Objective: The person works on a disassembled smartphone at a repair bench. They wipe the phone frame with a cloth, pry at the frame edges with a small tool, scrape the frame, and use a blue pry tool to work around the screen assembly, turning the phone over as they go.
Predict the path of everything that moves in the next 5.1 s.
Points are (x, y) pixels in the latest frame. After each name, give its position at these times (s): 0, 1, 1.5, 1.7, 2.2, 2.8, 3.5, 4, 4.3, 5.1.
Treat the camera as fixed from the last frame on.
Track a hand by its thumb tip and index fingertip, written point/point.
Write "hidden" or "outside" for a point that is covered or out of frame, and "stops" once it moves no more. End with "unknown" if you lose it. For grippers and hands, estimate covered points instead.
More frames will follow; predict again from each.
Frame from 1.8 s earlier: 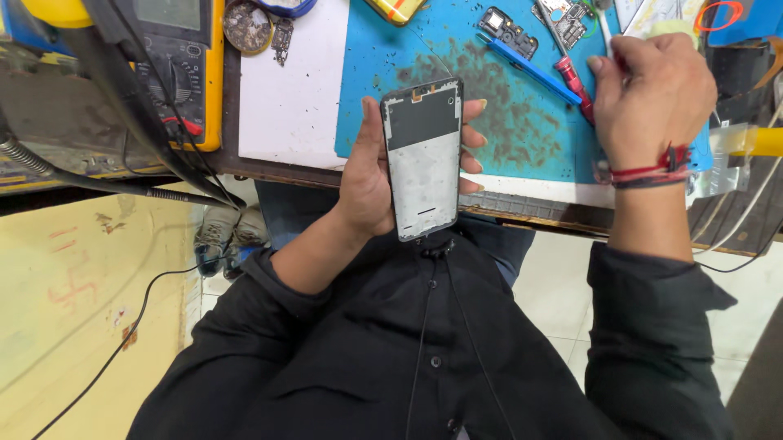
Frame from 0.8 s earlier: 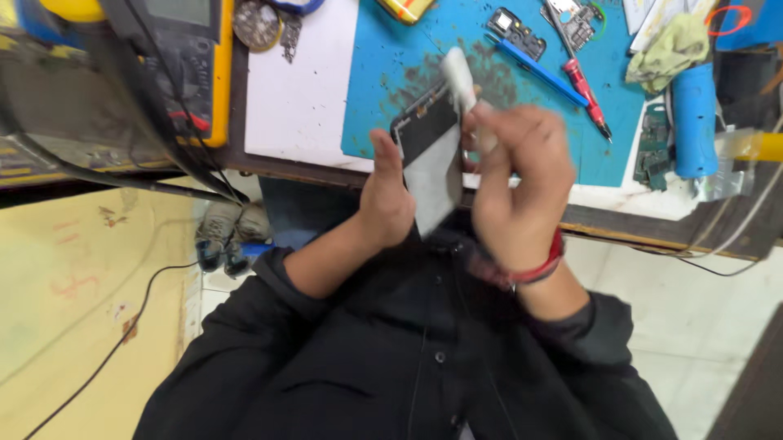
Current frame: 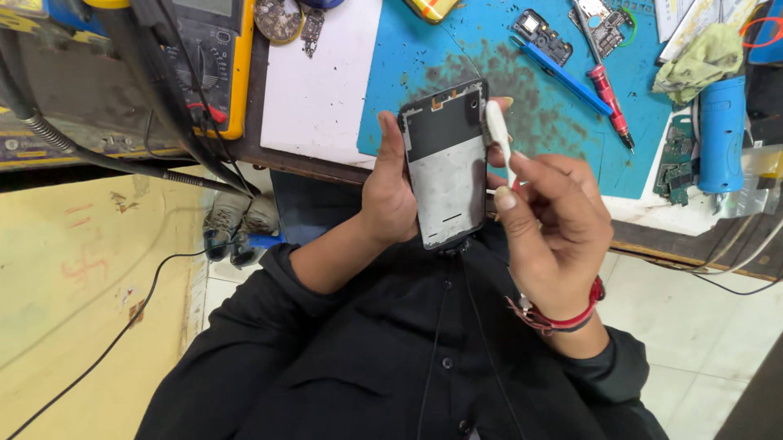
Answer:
smartphone frame with grey and black panel: (447, 164) (386, 185) (369, 242) (369, 267) (404, 272) (406, 270) (397, 265) (446, 197) (458, 202) (577, 402)
red and white toothbrush: (511, 178) (718, 78) stops
left hand: (374, 113)/(490, 112) (333, 123)/(420, 107) (371, 187)/(424, 196) (385, 221)/(427, 227) (405, 266)/(435, 266) (407, 267)/(435, 267) (393, 239)/(427, 241) (392, 130)/(477, 119) (404, 135)/(491, 125) (472, 420)/(590, 406)
right hand: (503, 195)/(517, 167) (477, 316)/(446, 289) (446, 268)/(450, 249) (439, 255)/(448, 234) (435, 268)/(444, 256) (438, 268)/(441, 255) (451, 275)/(442, 247) (494, 289)/(494, 250) (492, 296)/(486, 262) (532, 289)/(524, 252)

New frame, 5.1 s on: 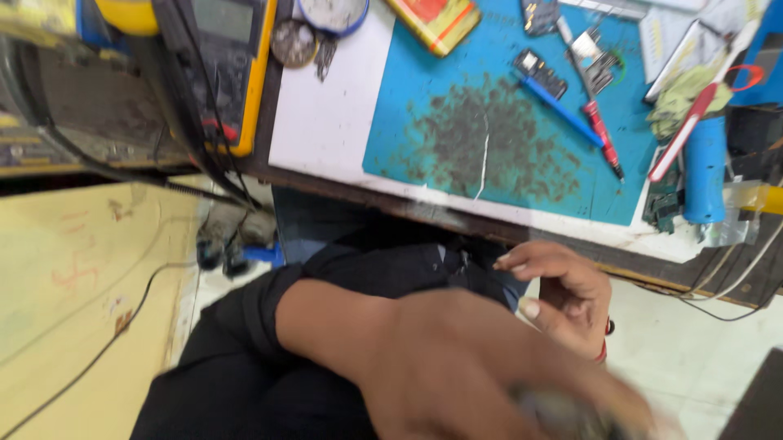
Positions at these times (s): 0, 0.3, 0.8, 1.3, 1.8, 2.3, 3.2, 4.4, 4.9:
smartphone frame with grey and black panel: (569, 418) (463, 199) (435, 162) (452, 176) (435, 151) (445, 145) (433, 130) (463, 125) (467, 126)
blue pry tool: (562, 110) (562, 110) (562, 110) (562, 110) (562, 110) (562, 110) (562, 110) (500, 132) (432, 214)
left hand: (471, 433)/(581, 422) (398, 123)/(506, 113) (357, 111)/(477, 110) (394, 114)/(489, 125) (362, 98)/(473, 93) (437, 193)/(445, 144) (420, 164)/(418, 113) (436, 160)/(447, 117) (435, 158)/(446, 119)
right hand: (526, 309)/(519, 273) (495, 260)/(493, 232) (487, 231)/(476, 217) (440, 266)/(482, 158) (497, 225)/(500, 203) (486, 213)/(494, 196) (554, 161)/(571, 139) (516, 151)/(512, 135) (452, 238)/(439, 211)

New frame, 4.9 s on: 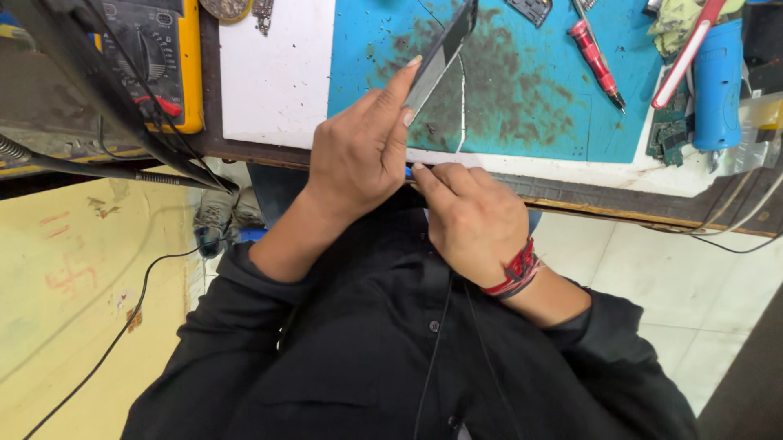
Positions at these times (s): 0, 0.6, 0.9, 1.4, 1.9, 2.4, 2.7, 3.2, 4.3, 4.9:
blue pry tool: (412, 174) (494, 55) (499, 54) (503, 57) (506, 60) (509, 63) (499, 76) hidden hidden (511, 63)
right hand: (437, 197)/(419, 168) (501, 68)/(500, 46) (500, 59)/(492, 39) (497, 56)/(487, 42) (498, 53)/(488, 39) (498, 55)/(487, 43) (488, 64)/(479, 53) (444, 135)/(429, 119) (445, 130)/(436, 125) (497, 51)/(493, 37)

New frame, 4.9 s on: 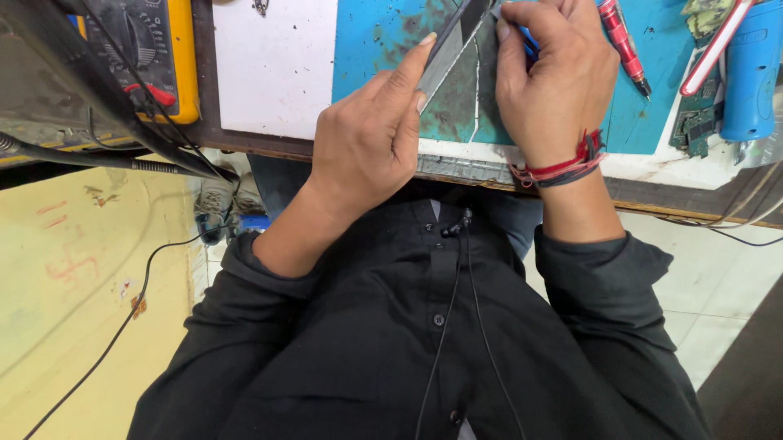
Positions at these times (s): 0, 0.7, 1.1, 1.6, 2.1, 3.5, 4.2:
smartphone frame with grey and black panel: (449, 51) (452, 51) (452, 48) (450, 49) (449, 49) (402, 44) (414, 47)
blue pry tool: (529, 42) (525, 50) (499, 82) hidden hidden (462, 84) (469, 102)
left hand: (417, 95)/(424, 42) (419, 102)/(430, 45) (417, 102)/(428, 45) (420, 97)/(428, 43) (418, 94)/(427, 41) outside (362, 10)/(437, 18)
right hand: (514, 29)/(511, 13) (511, 37)/(505, 26) (486, 64)/(481, 52) (478, 79)/(471, 66) (461, 97)/(453, 81) (475, 97)/(460, 75) (476, 123)/(443, 95)

